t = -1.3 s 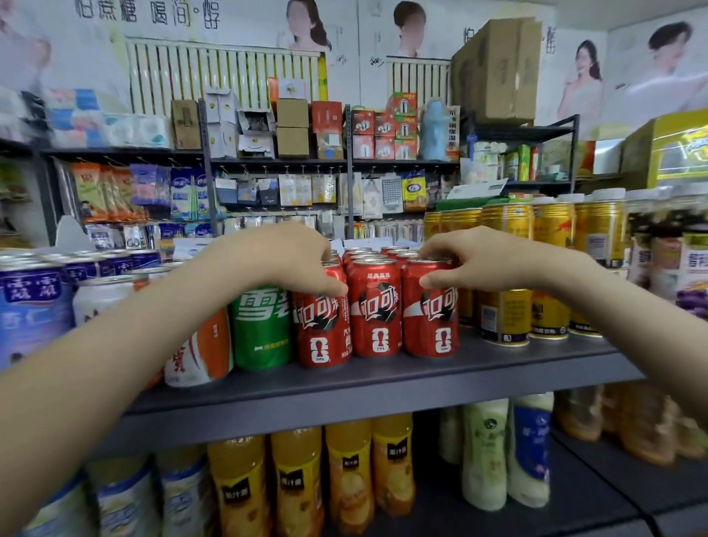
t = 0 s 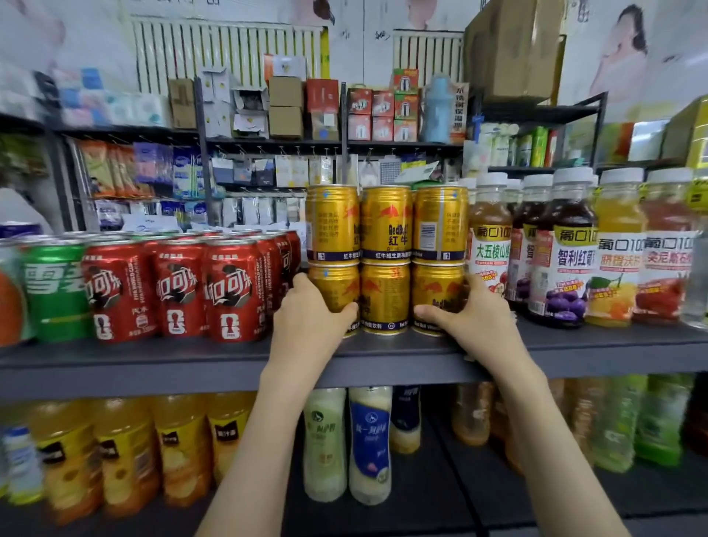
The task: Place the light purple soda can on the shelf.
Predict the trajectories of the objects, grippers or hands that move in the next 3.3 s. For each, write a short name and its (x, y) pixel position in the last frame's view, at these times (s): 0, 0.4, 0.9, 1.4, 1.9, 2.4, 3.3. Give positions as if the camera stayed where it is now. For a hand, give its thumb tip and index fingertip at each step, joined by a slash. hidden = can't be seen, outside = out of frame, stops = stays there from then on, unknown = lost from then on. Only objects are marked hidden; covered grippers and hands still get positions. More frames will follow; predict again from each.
gold Red Bull can: (335, 297) (332, 298) (329, 298) (330, 297) (318, 297) (332, 299) (337, 300)
gold Red Bull can: (333, 224) (331, 224) (327, 224) (327, 225) (313, 225) (329, 225) (336, 225)
left hand: (355, 299)/(316, 280) (354, 298)/(313, 277) (348, 315)/(307, 272) (345, 307)/(307, 278) (329, 306)/(300, 287) (344, 307)/(313, 280) (353, 309)/(324, 287)
right hand: (417, 303)/(447, 271) (420, 304)/(444, 273) (381, 308)/(421, 273) (357, 301)/(412, 271) (349, 300)/(390, 288) (357, 307)/(395, 288) (416, 302)/(441, 270)

